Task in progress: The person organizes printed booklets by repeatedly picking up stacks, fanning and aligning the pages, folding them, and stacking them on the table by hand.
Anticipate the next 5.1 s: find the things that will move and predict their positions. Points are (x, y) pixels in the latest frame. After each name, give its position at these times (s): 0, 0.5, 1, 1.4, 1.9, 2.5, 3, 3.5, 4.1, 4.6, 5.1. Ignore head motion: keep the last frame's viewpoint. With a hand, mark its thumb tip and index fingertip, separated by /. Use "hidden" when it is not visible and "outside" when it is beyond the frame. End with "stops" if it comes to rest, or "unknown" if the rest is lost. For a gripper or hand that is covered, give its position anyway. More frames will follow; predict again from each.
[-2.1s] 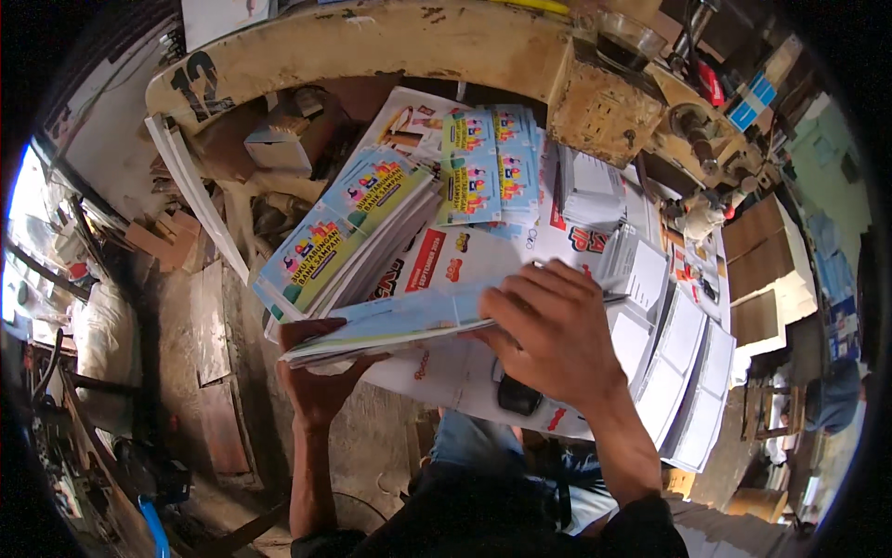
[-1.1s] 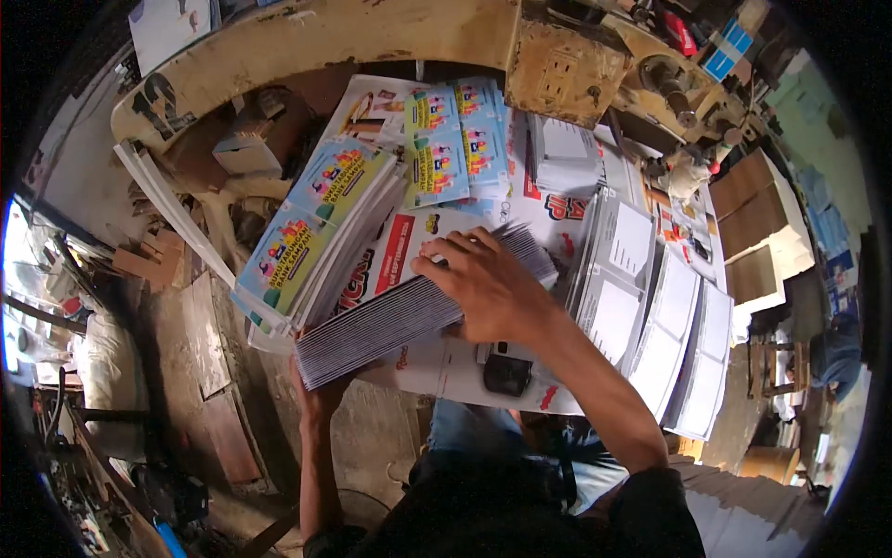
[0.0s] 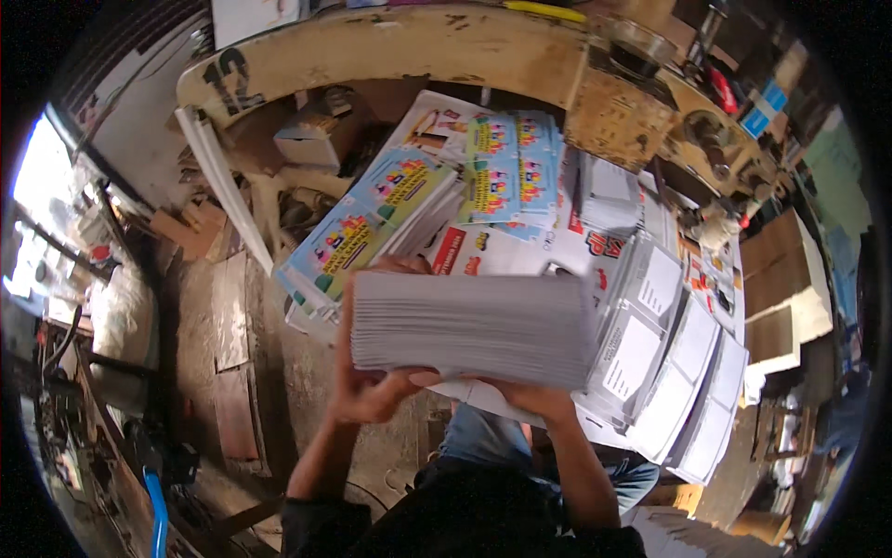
stack of blue and yellow booklets: (467, 332) (492, 354) (393, 276) (563, 331) (668, 389) (729, 396) (707, 398) stops
stack of blue and yellow booklets: (368, 230) (368, 230) (368, 230) (368, 230) (368, 230) (368, 230) (368, 230) (368, 230) (377, 241) (373, 239) (379, 245)
left hand: (440, 383)/(400, 288) (437, 383)/(405, 338) (323, 290)/(313, 271) (506, 272)/(494, 253) (591, 319)/(590, 319) (636, 418)/(652, 395) (336, 195)/(330, 186) (353, 221)/(344, 210) (371, 236)/(339, 218) (349, 225)/(331, 211) (373, 220)/(352, 222)
right hand: (482, 379)/(491, 327) (487, 407)/(510, 355) (452, 399)/(492, 325) (563, 438)/(601, 364) (628, 442)/(658, 392) (707, 413)/(708, 400) (701, 428)/(696, 425) (551, 417)/(561, 389) (413, 344)/(416, 311) (374, 335)/(382, 300) (400, 321)/(394, 302)

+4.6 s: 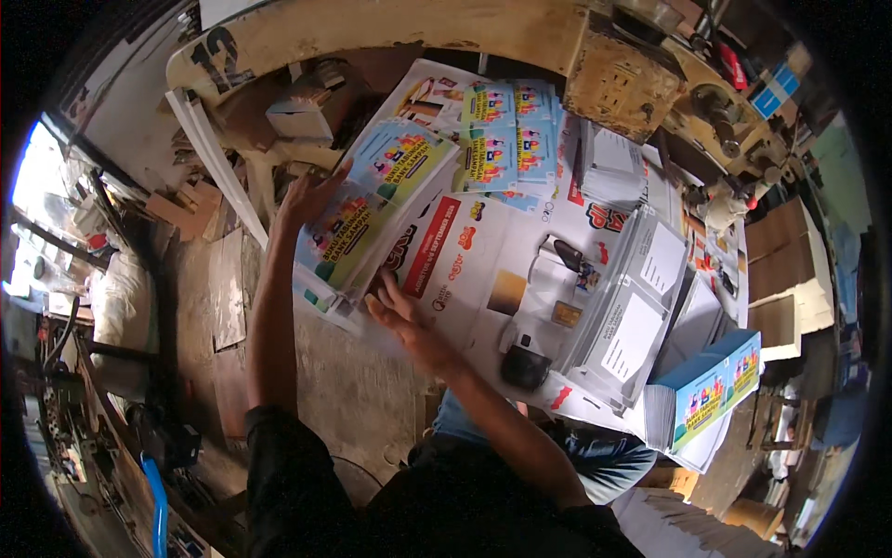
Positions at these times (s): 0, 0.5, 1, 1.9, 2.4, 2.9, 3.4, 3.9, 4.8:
stack of blue and yellow booklets: (374, 209) (377, 215) (392, 259) (465, 270) (487, 287) (509, 213) (472, 214) (477, 295) (469, 260)
left hand: (350, 195)/(333, 182) (374, 190)/(354, 192) (371, 227)/(361, 249) (416, 318)/(404, 233) (370, 301)/(261, 275) (473, 287)/(426, 229) (507, 328)/(434, 243) (491, 370)/(471, 318) (491, 358)/(470, 305)
right hand: (372, 307)/(382, 271) (399, 293)/(395, 273) (397, 335)/(425, 285) (474, 320)/(459, 238) (460, 306)/(447, 268) (495, 328)/(529, 227) (683, 286)/(604, 82) (491, 373)/(525, 53) (449, 372)/(483, 88)

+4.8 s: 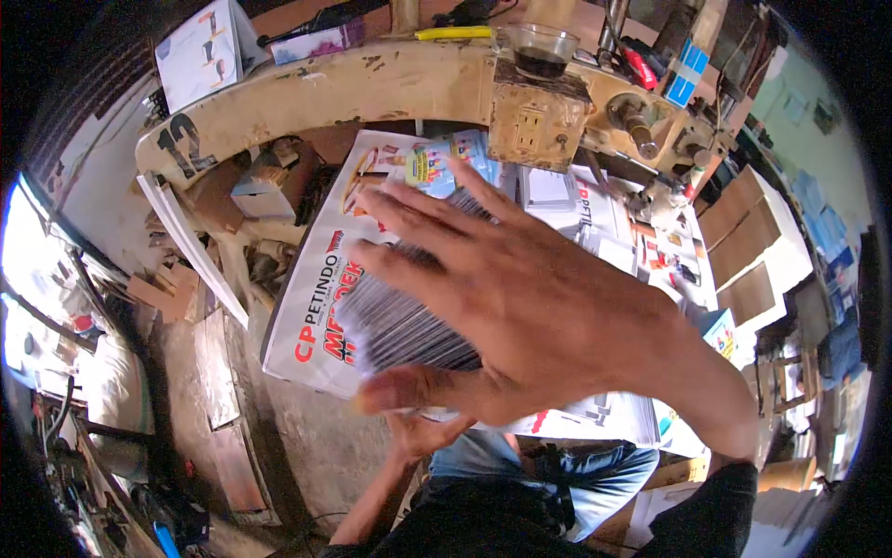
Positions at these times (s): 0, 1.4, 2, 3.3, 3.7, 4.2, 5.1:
stack of blue and yellow booklets: (418, 314) (435, 321) (438, 323) (445, 296) (433, 310) (427, 308) (436, 279)
left hand: (462, 398)/(436, 354) (465, 389)/(452, 355) (473, 395)/(454, 353) (484, 382)/(449, 354) (467, 392)/(450, 362) (468, 380)/(435, 345) (459, 354)/(424, 323)
right hand: (388, 402)/(381, 181) (404, 164)/(382, 104) (446, 223)/(468, 226) (475, 149)/(441, 153) (514, 453)/(485, 202) (571, 360)/(548, 162) (467, 363)/(500, 283)

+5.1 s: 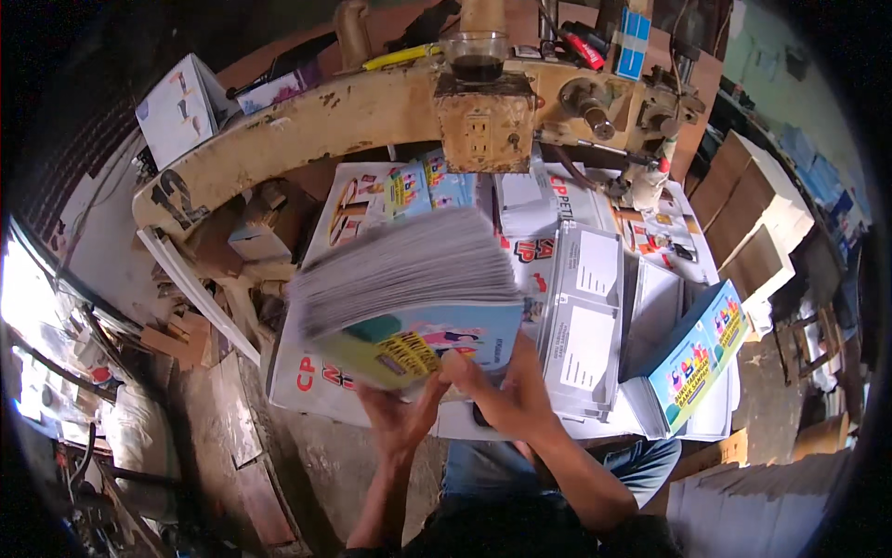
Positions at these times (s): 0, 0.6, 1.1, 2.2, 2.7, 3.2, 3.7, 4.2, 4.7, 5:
stack of blue and yellow booklets: (407, 296) (417, 331) (383, 337) (401, 353) (347, 316) (413, 337) (459, 343) (478, 342) (307, 318) (389, 365)
left hand: (441, 366)/(403, 340) (419, 392)/(400, 377) (428, 462)/(412, 418) (413, 369)/(400, 336) (368, 383)/(325, 351) (414, 410)/(397, 391) (459, 413)/(436, 382) (456, 414)/(408, 377) (310, 414)/(297, 373) (354, 412)/(286, 363)
right hand: (440, 372)/(471, 291) (441, 407)/(481, 329) (397, 368)/(411, 308) (435, 464)/(448, 421) (432, 389)/(452, 325) (452, 406)/(473, 345) (460, 416)/(458, 382) (478, 411)/(478, 380) (393, 374)/(398, 305) (416, 374)/(388, 330)

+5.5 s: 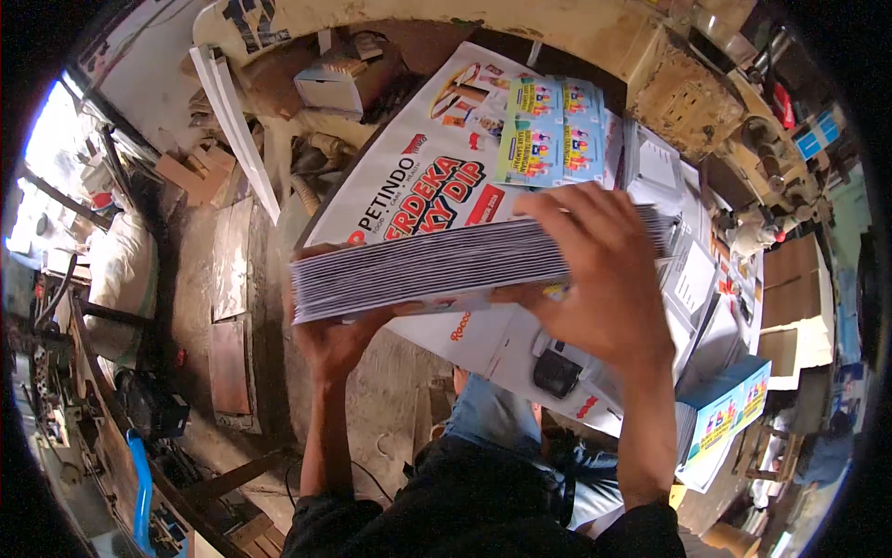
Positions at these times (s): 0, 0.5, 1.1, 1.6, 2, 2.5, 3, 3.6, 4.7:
stack of blue and yellow booklets: (467, 265) (491, 296) (435, 246) (422, 263) (394, 283) (424, 265) (427, 282) (422, 264) (444, 308)
left hand: (405, 302)/(352, 256) (404, 310)/(377, 264) (352, 272)/(335, 227) (360, 274)/(335, 229) (320, 266)/(273, 224) (347, 274)/(319, 240) (340, 279)/(313, 243) (340, 290)/(309, 244) (403, 333)/(377, 221)
right hand: (506, 292)/(518, 214) (583, 333)/(588, 220) (500, 283)/(540, 222) (470, 339)/(551, 284) (496, 323)/(566, 269) (486, 324)/(528, 281) (481, 341)/(573, 258) (493, 307)/(538, 261) (508, 348)/(534, 276)

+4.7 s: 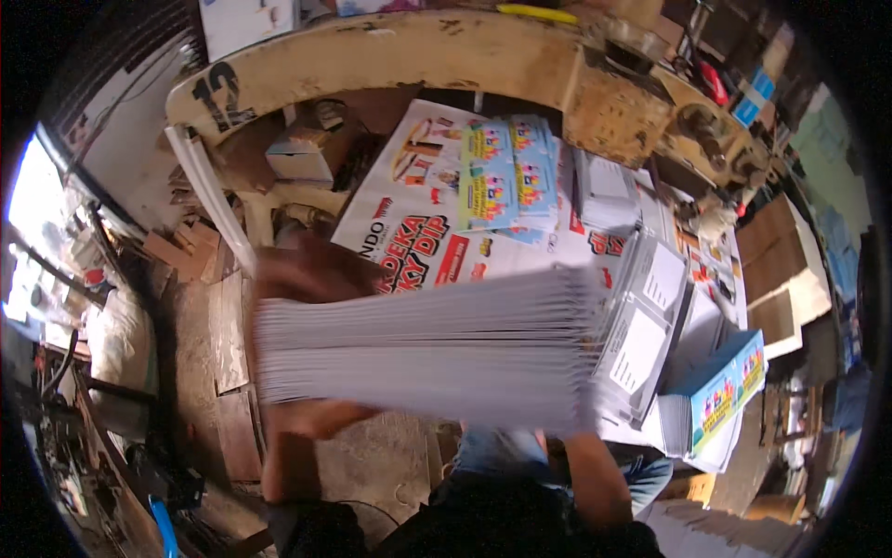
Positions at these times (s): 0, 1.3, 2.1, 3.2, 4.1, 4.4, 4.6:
stack of blue and yellow booklets: (718, 391) (718, 391) hidden hidden (699, 330) (504, 272) (442, 283)
stack of blue and yellow booklets: (425, 349) (404, 254) (765, 390) (722, 381) (695, 375) (508, 324) (446, 330)
left hand: (390, 372)/(358, 283) (355, 322)/(338, 303) (752, 319)/(715, 317) (727, 367)/(709, 373) (626, 379)/(673, 295) (422, 345)/(457, 245) (391, 353)/(406, 255)
right hand: (491, 375)/(503, 309) (470, 384)/(533, 288) (775, 415)/(761, 404) (709, 416)/(688, 416) (718, 378)/(750, 294) (584, 332)/(552, 235) (524, 331)/(486, 247)

